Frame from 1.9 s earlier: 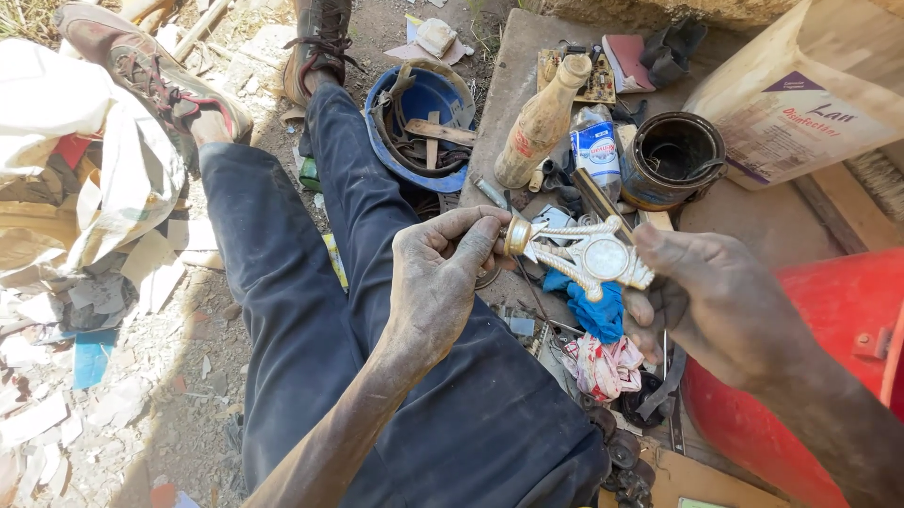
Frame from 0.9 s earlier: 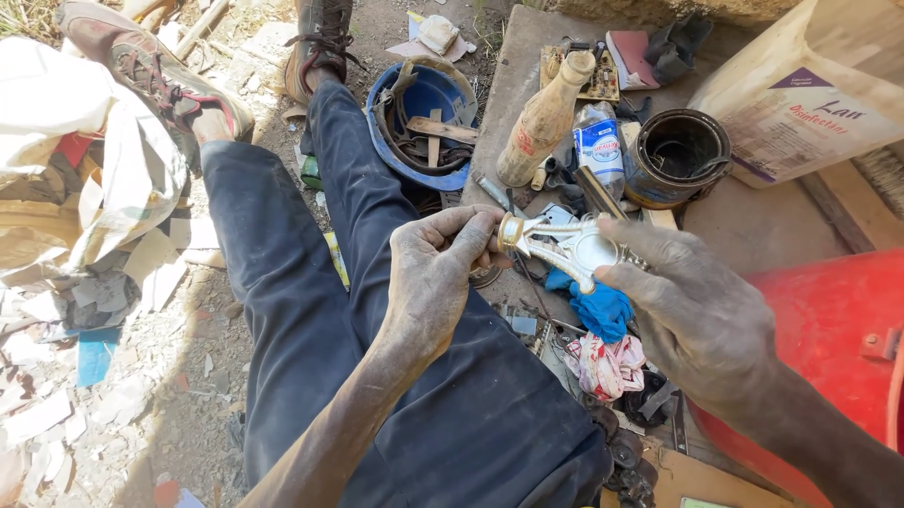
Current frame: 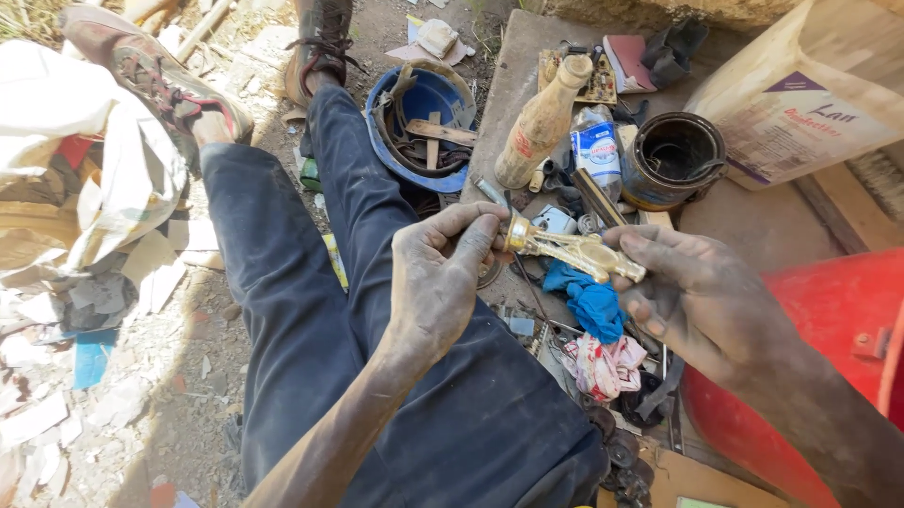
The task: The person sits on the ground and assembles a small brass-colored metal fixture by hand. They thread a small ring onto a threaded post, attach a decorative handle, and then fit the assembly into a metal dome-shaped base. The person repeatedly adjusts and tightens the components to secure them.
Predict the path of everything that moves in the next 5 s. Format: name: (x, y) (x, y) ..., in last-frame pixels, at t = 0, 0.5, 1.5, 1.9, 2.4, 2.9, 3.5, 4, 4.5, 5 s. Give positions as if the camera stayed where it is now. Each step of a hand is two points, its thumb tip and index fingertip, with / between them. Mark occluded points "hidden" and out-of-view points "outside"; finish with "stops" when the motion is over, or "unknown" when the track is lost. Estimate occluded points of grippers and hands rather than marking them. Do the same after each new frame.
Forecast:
ornate gold trophy-style handle: (576, 253) (576, 235) (582, 243) (582, 251) (571, 271) (591, 256) (583, 255) (583, 267) (604, 252) (596, 256)
metal dome-shaped base: (487, 272) (487, 272) (487, 272) (487, 272) (487, 272) (487, 272) (468, 272) (428, 240) (503, 271) (502, 225)
left hand: (495, 223)/(509, 216) (494, 220)/(507, 210) (489, 205)/(509, 233) (494, 222)/(508, 224) (400, 207)/(419, 237) (465, 236)/(445, 244) (464, 276)/(451, 262) (422, 238)/(400, 262) (497, 258)/(505, 259) (521, 241)/(510, 233)
right hand: (635, 244)/(612, 238) (628, 264)/(628, 210) (647, 266)/(634, 240) (621, 277)/(609, 222) (599, 292)/(577, 242) (625, 279)/(605, 241) (613, 278)/(594, 230) (613, 292)/(597, 236) (642, 280)/(628, 217) (626, 283)/(614, 224)

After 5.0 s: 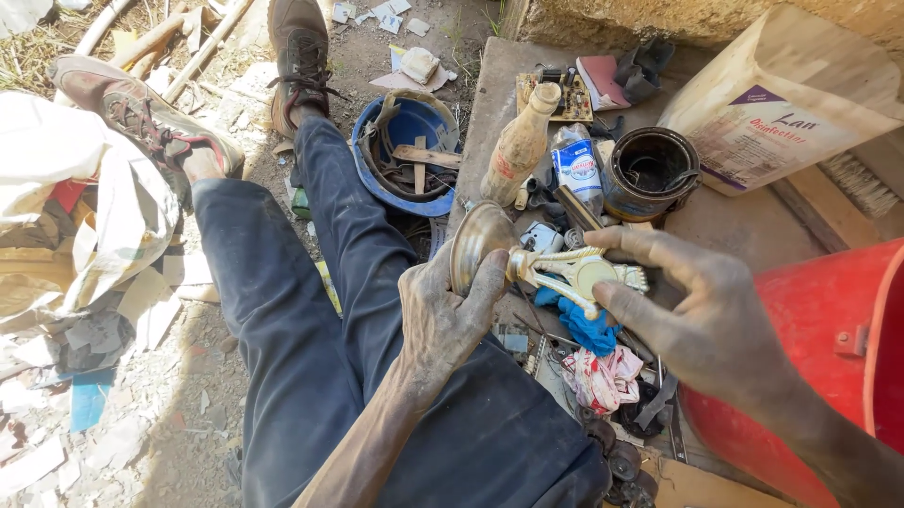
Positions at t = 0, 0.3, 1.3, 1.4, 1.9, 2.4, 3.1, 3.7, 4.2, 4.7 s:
ornate gold trophy-style handle: (576, 272) (573, 269) (622, 238) (624, 252) (632, 248) (614, 255) (634, 252) (624, 266) (628, 265) (631, 259)
metal dome-shaped base: (483, 248) (490, 240) (544, 262) (557, 266) (578, 274) (568, 283) (567, 275) (567, 273) (569, 277) (569, 281)
left hand: (504, 262)/(493, 254) (505, 248)/(499, 258) (531, 241)/(550, 257) (525, 237)/(555, 263) (529, 237)/(562, 257) (514, 236)/(581, 236) stops
right hand: (605, 297)/(591, 241) (590, 293)/(581, 238) (621, 248)/(634, 197) (627, 266)/(632, 218) (633, 264)/(637, 208) (613, 270)/(617, 214) (633, 274)/(661, 210) (625, 285)/(637, 242) (629, 283)/(639, 241) (637, 271)/(642, 237)

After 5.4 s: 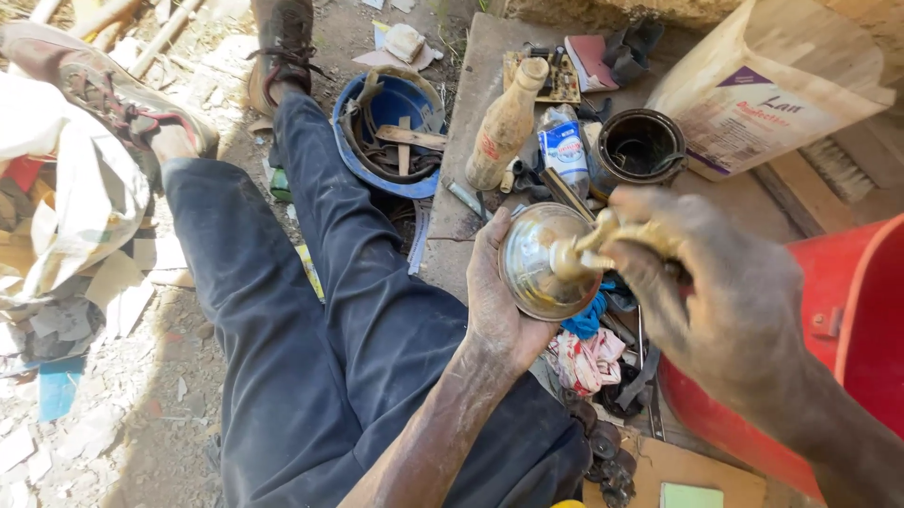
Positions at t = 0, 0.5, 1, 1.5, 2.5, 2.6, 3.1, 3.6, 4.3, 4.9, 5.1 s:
ornate gold trophy-style handle: (607, 240) (611, 249) (620, 254) (626, 240) (615, 228) (613, 240) (610, 241) (620, 216) (625, 216) (611, 219) (605, 226)
metal dome-shaped base: (549, 261) (552, 262) (554, 261) (554, 264) (549, 264) (547, 264) (545, 261) (510, 243) (498, 247) stops
left hand: (498, 215)/(554, 212) (502, 214)/(557, 213) (500, 214)/(566, 210) (505, 215)/(561, 215) (495, 217)/(552, 216) (497, 219)/(554, 218) (491, 218)/(549, 212) (465, 206)/(502, 191) (461, 211)/(488, 195) (459, 209)/(497, 192) (453, 205)/(492, 190)
right hand: (608, 250)/(634, 205) (604, 269)/(633, 207) (616, 276)/(636, 216) (625, 257)/(654, 205) (616, 237)/(655, 179) (614, 259)/(635, 203) (615, 254)/(642, 195) (626, 222)/(651, 185) (633, 217)/(655, 174) (618, 226)/(636, 182) (610, 232)/(632, 186)

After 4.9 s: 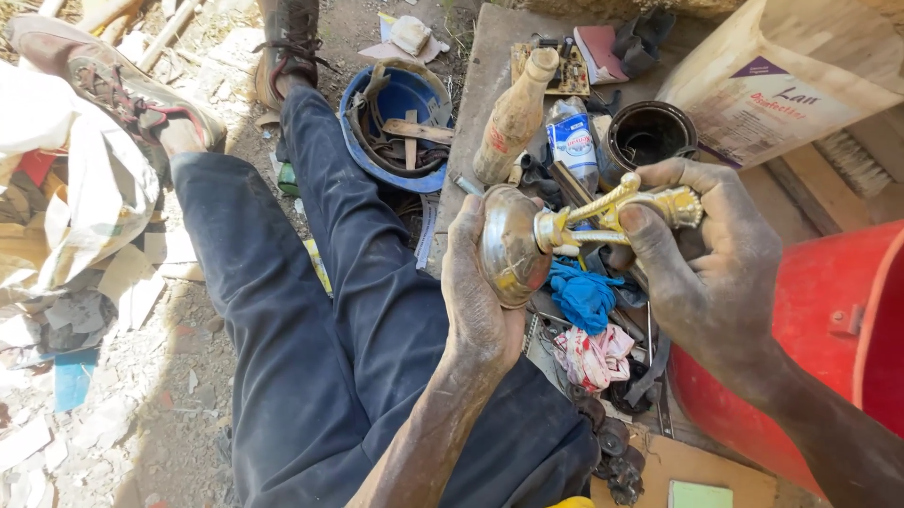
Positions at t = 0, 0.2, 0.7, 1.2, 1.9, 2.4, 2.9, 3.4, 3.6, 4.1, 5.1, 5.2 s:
ornate gold trophy-style handle: (619, 216) (613, 222) (618, 223) (617, 227) (613, 231) (617, 224) (622, 215) (619, 221) (612, 231) (607, 231) (608, 226) (598, 243)
right hand: (626, 223)/(645, 178) (618, 229)/(641, 182) (624, 229)/(640, 177) (622, 235)/(636, 185) (625, 239)/(632, 193) (628, 231)/(641, 190) (633, 222)/(651, 176) (629, 228)/(653, 176) (623, 249)/(634, 203) (621, 246)/(634, 207) (618, 236)/(631, 208) (609, 253)/(619, 220)

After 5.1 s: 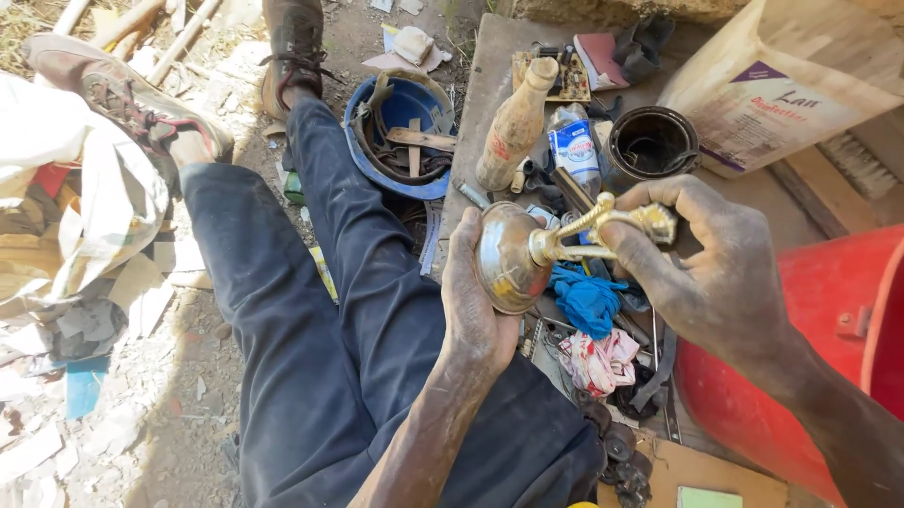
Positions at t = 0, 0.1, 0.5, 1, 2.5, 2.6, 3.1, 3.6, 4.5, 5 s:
ornate gold trophy-style handle: (600, 230) (591, 246) (597, 227) (591, 241) (559, 256) (568, 247) (656, 177) (643, 191) stops
metal dome-shaped base: (511, 258) (510, 259) (512, 259) (514, 263) (503, 280) (501, 279) (498, 284) (505, 288) (522, 266) (522, 266)
left hand: (466, 217)/(508, 209) (464, 217)/(508, 207) (466, 218)/(512, 211) (464, 221)/(509, 213) (476, 239)/(484, 250) (479, 241)/(482, 249) (475, 252)/(475, 248) (482, 257)/(489, 259) (444, 274)/(445, 276) (568, 341)/(561, 346)
right hand: (610, 240)/(622, 211) (601, 257)/(611, 224) (605, 230)/(617, 202) (596, 247)/(606, 216) (570, 253)/(567, 232) (578, 240)/(578, 219) (671, 174)/(677, 159) (660, 187)/(662, 175) stops

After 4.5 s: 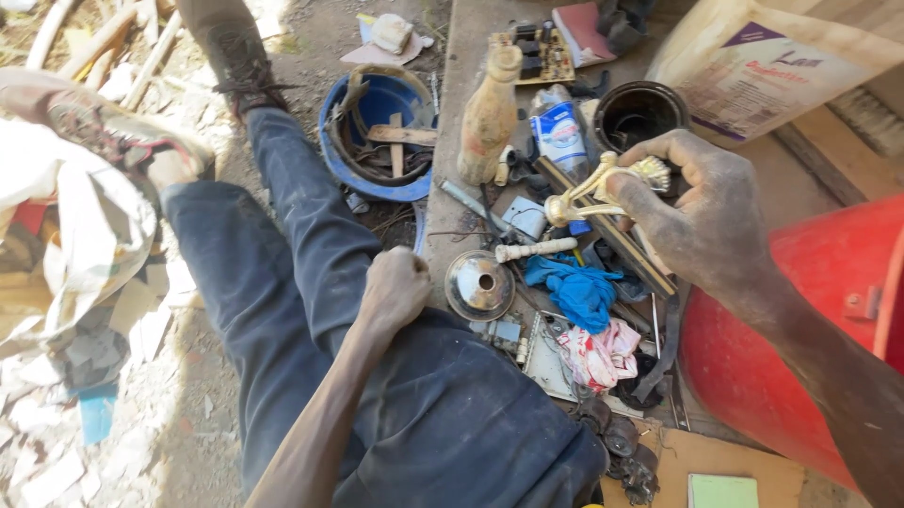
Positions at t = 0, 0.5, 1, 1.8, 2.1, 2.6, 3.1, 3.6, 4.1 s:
ornate gold trophy-style handle: (603, 190) (605, 194) (665, 135) (632, 170) (588, 213) (576, 222) (567, 213) (554, 238) (571, 223)
small round metal ring: hidden hidden hidden (556, 237) (520, 255) (496, 248) (479, 230) (482, 220) (500, 200)
left hand: (419, 282)/(422, 282) (556, 337)/(550, 342) (550, 217)/(547, 216) (553, 248)/(551, 236) (517, 249)/(526, 226) (475, 238)/(509, 217) (465, 224)/(481, 194) (467, 215)/(477, 175) (477, 186)/(495, 154)
right hand: (620, 187)/(620, 172) (618, 188)/(618, 175) (682, 130)/(692, 112) (650, 166)/(648, 148) (599, 209)/(597, 189) (590, 229)/(594, 196) (586, 226)/(599, 195) (580, 229)/(570, 195) (593, 266)/(594, 198)

